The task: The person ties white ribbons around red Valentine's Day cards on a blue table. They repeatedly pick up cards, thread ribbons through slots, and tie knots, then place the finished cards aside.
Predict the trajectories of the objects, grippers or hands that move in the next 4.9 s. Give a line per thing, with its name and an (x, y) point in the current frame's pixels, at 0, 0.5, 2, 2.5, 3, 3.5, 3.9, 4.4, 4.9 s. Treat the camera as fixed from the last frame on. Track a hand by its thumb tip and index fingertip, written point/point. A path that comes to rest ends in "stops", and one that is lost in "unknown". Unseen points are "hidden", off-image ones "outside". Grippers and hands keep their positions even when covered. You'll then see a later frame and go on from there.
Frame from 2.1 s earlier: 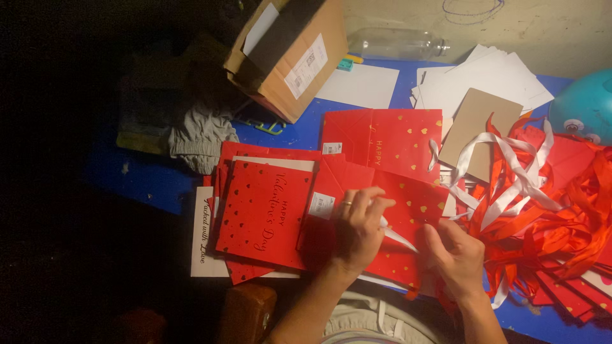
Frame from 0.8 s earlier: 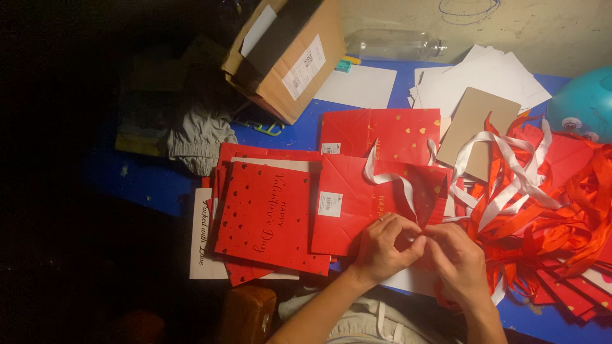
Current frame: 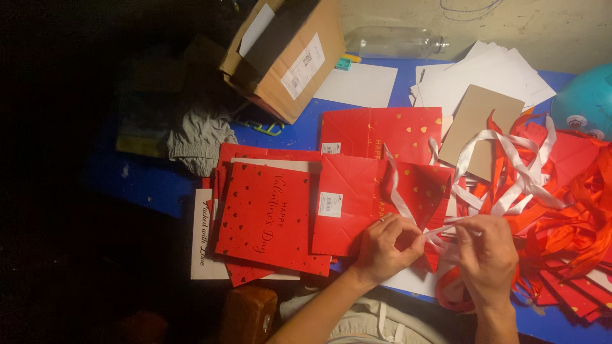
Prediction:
white ribbon handle: (411, 218) (402, 196) (425, 232) (426, 232) (427, 231) (430, 232) (448, 229) stops
left hand: (422, 237)/(414, 233) (422, 237)/(413, 236) (426, 237)/(416, 239) (424, 236)/(415, 238) (424, 236)/(415, 238) (426, 237)/(417, 237) (426, 241)/(428, 236) stops
right hand: (457, 226)/(465, 220) (431, 242)/(432, 232) (438, 244)/(439, 231) (433, 247)/(434, 236) (429, 247)/(431, 232) (431, 249)/(432, 235) (443, 245)/(445, 235) (441, 245)/(443, 233) (439, 250)/(433, 234)

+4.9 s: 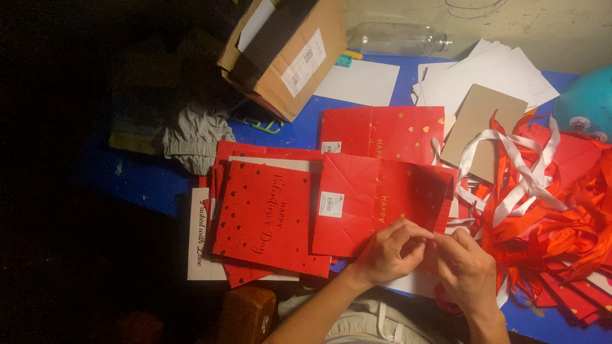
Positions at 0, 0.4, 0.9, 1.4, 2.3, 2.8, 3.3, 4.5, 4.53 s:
red Valentine's gift bag with gold hearts: (382, 206) (380, 206) (380, 206) (380, 208) (380, 205) (380, 218) (452, 218) (376, 201) (376, 200)
white ribbon handle: (449, 231) (450, 232) (492, 239) (468, 245) (510, 204) (567, 188) stops
left hand: (421, 244)/(426, 234) (430, 255)/(426, 234) (419, 244)/(418, 225) (415, 243)/(418, 228) (414, 239)/(414, 227) (400, 250)/(407, 240) (404, 321)/(415, 331) (423, 215)/(409, 216) (423, 216)/(409, 218)
right hand: (438, 250)/(432, 234) (438, 255)/(432, 236) (538, 204)/(554, 186) (440, 278)/(454, 239) (554, 216)/(552, 202) (447, 221)/(435, 204) (503, 205)/(504, 201) (427, 226)/(421, 209) (426, 227)/(420, 209)

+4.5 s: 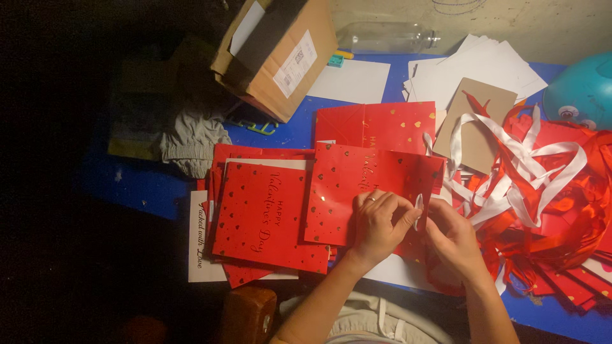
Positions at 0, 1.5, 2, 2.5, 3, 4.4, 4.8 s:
white ribbon handle: (418, 208) (406, 212) (412, 213) (403, 212) (404, 206) (416, 230) (410, 201)
left hand: (420, 210)/(407, 212) (402, 213)/(395, 217) (412, 206)/(405, 204) (394, 210)/(390, 212) (408, 204)/(405, 199) (422, 209)/(428, 195) (411, 202)/(410, 190)
right hand: (424, 221)/(418, 204) (430, 215)/(429, 207) (428, 219)/(429, 212) (433, 214)/(429, 206) stops

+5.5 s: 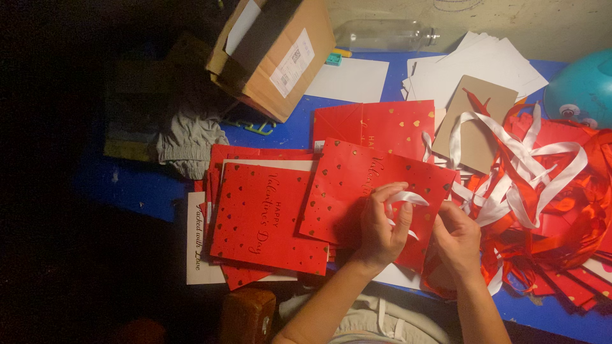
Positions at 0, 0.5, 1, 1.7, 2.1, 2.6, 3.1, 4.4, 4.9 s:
red Valentine's gift bag with gold hearts: (377, 201) (374, 201) (374, 201) (374, 201) (375, 201) (376, 201) (374, 201) (370, 183) (370, 183)
white ribbon handle: (404, 199) (412, 233) (411, 203) (412, 233) (413, 233) (415, 232) (410, 208) (366, 179) (366, 179)
left hand: (409, 202)/(399, 187) (419, 203)/(416, 201) (405, 197)/(403, 198) (420, 204)/(417, 200) (420, 204)/(419, 200) (420, 205)/(423, 196) (417, 204)/(416, 199) (411, 208)/(407, 203) (424, 222)/(401, 213)
right hand: (430, 214)/(426, 206) (428, 213)/(425, 204) (429, 209)/(428, 202) (431, 208)/(430, 202) (431, 208)/(429, 202) (433, 207)/(433, 201) (430, 210)/(429, 204) (425, 218)/(424, 199) (423, 224)/(421, 207)

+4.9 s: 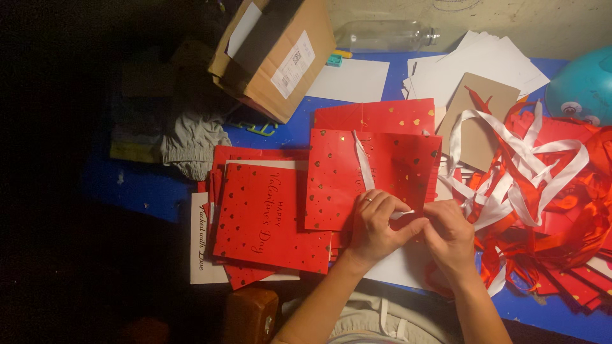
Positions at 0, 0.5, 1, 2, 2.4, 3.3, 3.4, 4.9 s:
white ribbon handle: (368, 179) (368, 180) (431, 211) (435, 211) (421, 211) (423, 210) (425, 208) (426, 217)
left hand: (426, 221)/(403, 212) (418, 214)/(405, 216) stops
right hand: (426, 223)/(423, 207) (434, 209)/(437, 208) (446, 215)/(446, 201) (453, 214)/(462, 207) (421, 219)/(424, 212) (421, 216)/(426, 210) (429, 206)/(437, 204) (420, 218)/(424, 208)

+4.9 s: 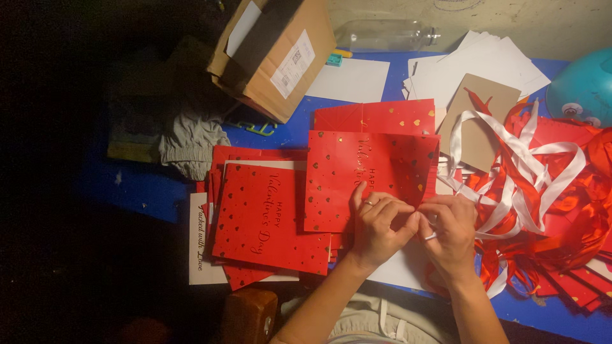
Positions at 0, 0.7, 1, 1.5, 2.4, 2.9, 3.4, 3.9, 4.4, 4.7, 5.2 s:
red Valentine's gift bag with gold hearts: (371, 184) (372, 184) (372, 184) (373, 184) (371, 185) (370, 185) (370, 186) (367, 184) (399, 186) (382, 186) (295, 191)
white ribbon handle: (426, 218) (434, 211) (440, 229) (435, 232) (432, 230) (433, 231) (449, 230) (508, 235) (512, 270) stops
left hand: (416, 215)/(409, 212) (417, 212)/(411, 210) (416, 214)/(415, 209) (415, 213)/(415, 208) (414, 213)/(409, 199) (425, 221)/(409, 199) (412, 217)/(404, 196) (404, 214)/(397, 194) (445, 275)/(442, 266) (466, 331)/(479, 336) (415, 216)/(417, 210)
right hand: (419, 218)/(423, 208) (432, 207)/(438, 205) (430, 213)/(432, 203) (424, 216)/(428, 208) (423, 227)/(422, 209) (419, 232)/(423, 207) (441, 223)/(436, 201) (511, 218)/(537, 198) (449, 222)/(471, 177) (420, 217)/(442, 171) (422, 203)/(423, 179)

